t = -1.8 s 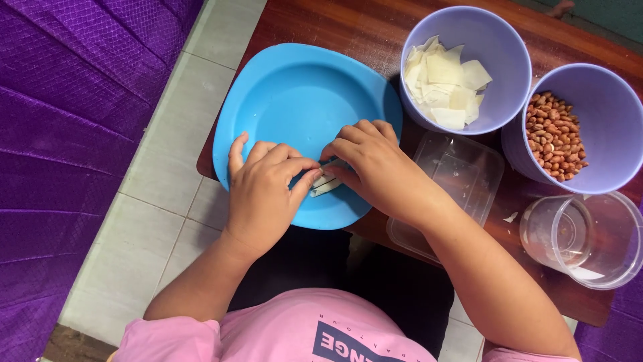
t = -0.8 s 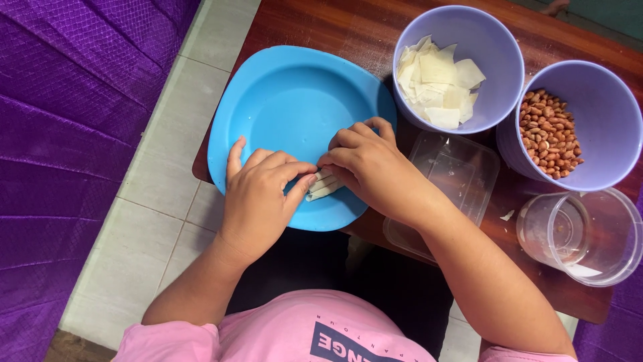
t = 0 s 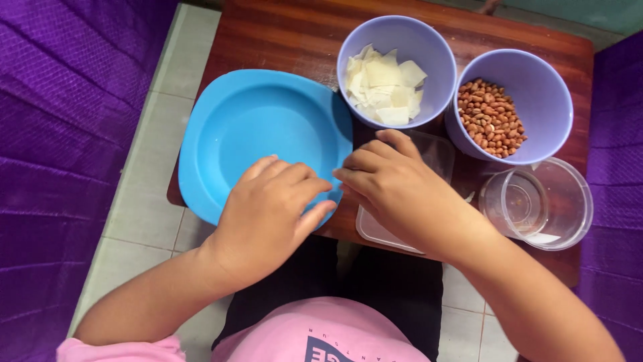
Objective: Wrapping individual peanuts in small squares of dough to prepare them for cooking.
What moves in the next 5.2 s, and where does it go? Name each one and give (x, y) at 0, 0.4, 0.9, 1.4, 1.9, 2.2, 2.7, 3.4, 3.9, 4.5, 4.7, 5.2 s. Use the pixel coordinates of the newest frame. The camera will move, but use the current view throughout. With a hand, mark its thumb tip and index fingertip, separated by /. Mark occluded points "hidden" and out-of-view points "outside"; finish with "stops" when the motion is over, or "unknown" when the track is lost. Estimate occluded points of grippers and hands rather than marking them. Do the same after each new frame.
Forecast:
white dough square: hidden hidden (395, 83) (396, 69) (401, 67) (403, 79) (419, 187) (416, 201) (430, 209) (422, 203) stops
left hand: (332, 205)/(326, 192) (373, 119)/(367, 115) (371, 72)/(369, 86) (391, 59)/(391, 61) (395, 90)/(393, 54) (372, 89)/(406, 57) (412, 174)/(424, 175) (396, 217)/(404, 193) (414, 219)/(422, 201) (459, 81)/(463, 80) (465, 76)/(467, 85) (472, 80)/(475, 83)
right hand: (341, 194)/(334, 180) (435, 128)/(421, 119) (406, 104)/(414, 92) (422, 65)/(420, 73) (430, 70)/(424, 73) (411, 107)/(413, 76) (436, 189)/(425, 179) (418, 218)/(421, 205) (442, 229)/(444, 217) (490, 114)/(475, 100) (477, 113)/(480, 113) (477, 111)/(490, 109)

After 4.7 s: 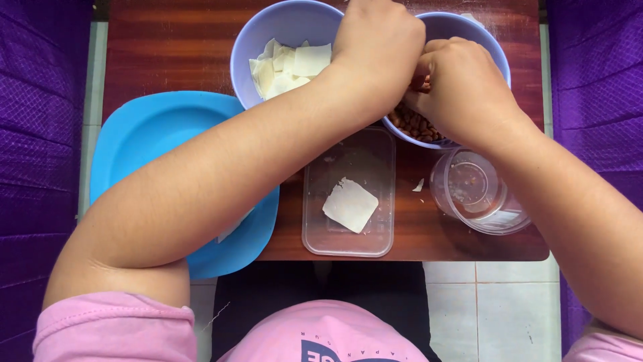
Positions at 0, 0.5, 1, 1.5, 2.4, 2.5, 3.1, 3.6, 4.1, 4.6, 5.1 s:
left hand: (395, 52)/(401, 60) (404, 53)/(410, 56) (400, 44)/(411, 51) (371, 199)/(382, 154) (341, 205)/(357, 192) (339, 212)/(358, 197) (342, 220)/(357, 191) (342, 221)/(356, 192) (344, 224)/(358, 194) (347, 222)/(359, 206) (345, 224)/(347, 218)
right hand: (411, 92)/(415, 91) (412, 89)/(425, 84) (419, 82)/(421, 73) (387, 211)/(389, 202) (357, 222)/(356, 216) (357, 222)/(356, 217) (356, 223)/(353, 218) (351, 232)/(348, 222) (352, 230)/(347, 218) (358, 223)/(350, 216) (355, 221)/(353, 215)

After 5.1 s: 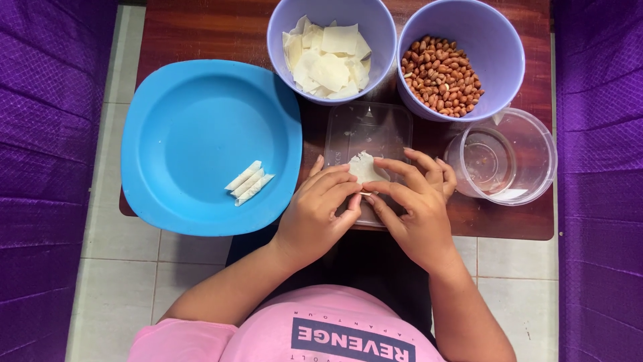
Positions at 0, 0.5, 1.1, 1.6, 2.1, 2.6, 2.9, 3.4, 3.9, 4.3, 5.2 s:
left hand: (358, 196)/(360, 189) (361, 195)/(359, 194) (357, 192)/(361, 192) (358, 192)/(360, 188) (358, 193)/(357, 189) (358, 193)/(355, 185) (358, 189)/(356, 183) (358, 189)/(357, 183) (359, 188)/(360, 171) (359, 192)/(367, 172) (361, 190)/(356, 181)

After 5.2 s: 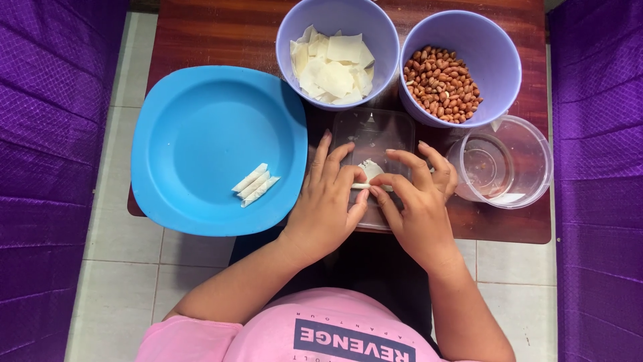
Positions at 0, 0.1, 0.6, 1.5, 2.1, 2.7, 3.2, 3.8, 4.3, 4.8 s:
left hand: (364, 192)/(359, 183) (363, 191)/(358, 183) (364, 191)/(359, 184) (363, 194)/(358, 186) (361, 190)/(358, 182) (363, 192)/(360, 185) (367, 196)/(371, 194) stops
right hand: (371, 187)/(376, 185) (372, 187)/(377, 185) (373, 190)/(375, 185) (371, 191)/(376, 188) (372, 187)/(375, 182) (371, 189)/(375, 184) (373, 192)/(377, 185) (499, 191)/(476, 175) (487, 185)/(475, 199) (437, 197)/(422, 181)

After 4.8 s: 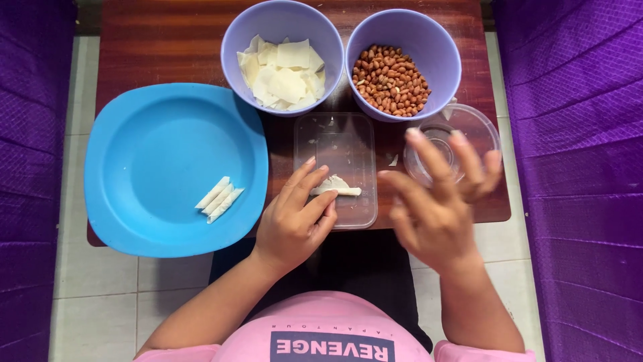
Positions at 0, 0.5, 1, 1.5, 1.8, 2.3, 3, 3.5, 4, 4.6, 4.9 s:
right hand: (397, 192)/(381, 177) (358, 191)/(341, 188) (356, 198)/(328, 185) (353, 194)/(337, 182) (342, 200)/(342, 191) (339, 195)/(342, 190) (339, 194)/(341, 187) (341, 190)/(339, 181) (338, 188)/(339, 180) (343, 193)/(343, 185) (342, 194)/(341, 185)

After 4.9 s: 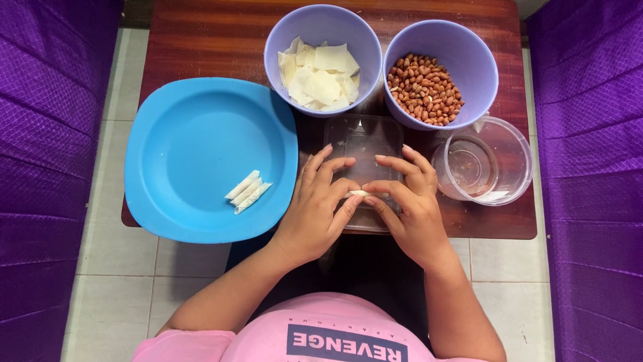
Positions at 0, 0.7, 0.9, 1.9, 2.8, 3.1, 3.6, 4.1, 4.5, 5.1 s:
white dough square: (359, 193) (361, 191) (364, 191) (230, 187) (236, 184) (233, 181) (236, 181) stops
white dough square: hidden hidden hidden hidden hidden hidden hidden (327, 72) (330, 73) (340, 60)
left hand: (360, 197)/(356, 196) (362, 198)/(361, 190) (365, 202)/(363, 189) (224, 191)/(220, 191) (226, 187)/(223, 183) (225, 187)/(220, 179) (285, 132)/(271, 127) (302, 74)/(299, 76) (299, 68)/(306, 83) (318, 56)/(327, 62)
right hand: (366, 197)/(366, 188) (368, 199)/(367, 192) (368, 199)/(367, 192) (231, 186)/(225, 185) (240, 182)/(240, 176) (238, 181)/(238, 174) (355, 93)/(338, 88) (316, 81)/(332, 75) (331, 82)/(339, 90) (352, 74)/(348, 53)

